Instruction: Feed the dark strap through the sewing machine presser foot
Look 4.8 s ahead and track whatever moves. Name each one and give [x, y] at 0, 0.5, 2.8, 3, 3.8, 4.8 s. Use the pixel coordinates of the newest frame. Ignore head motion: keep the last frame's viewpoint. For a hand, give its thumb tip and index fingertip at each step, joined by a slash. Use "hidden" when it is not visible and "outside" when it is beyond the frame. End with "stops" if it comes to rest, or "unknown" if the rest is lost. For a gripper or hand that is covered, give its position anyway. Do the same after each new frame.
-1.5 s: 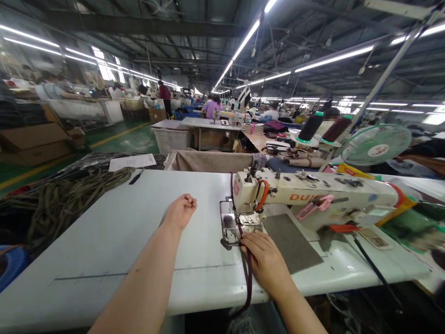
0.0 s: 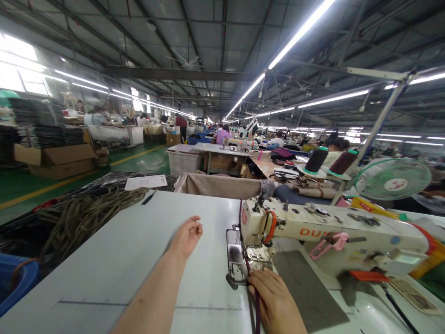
dark maroon strap: [256, 291] [255, 292] [254, 268] [253, 269] [255, 293] [255, 296]
left hand: [199, 224]/[198, 218] [198, 222]/[198, 219] [245, 218]/[243, 205] [232, 208]/[235, 202] [215, 228]/[220, 223] [205, 232]/[210, 231]

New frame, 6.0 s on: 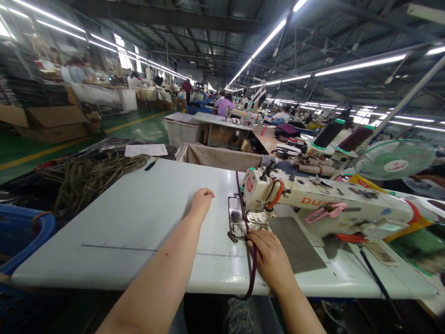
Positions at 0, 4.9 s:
left hand: [209, 198]/[213, 197] [201, 193]/[200, 191]

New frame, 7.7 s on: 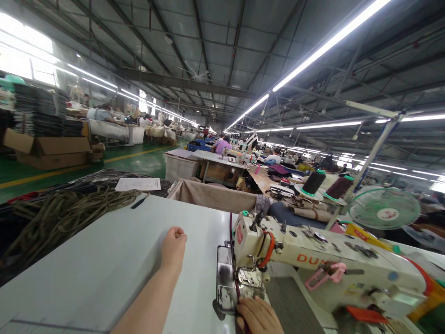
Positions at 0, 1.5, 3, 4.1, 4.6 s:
dark maroon strap: [238, 295] [244, 328] [244, 329] [243, 323] [243, 314]

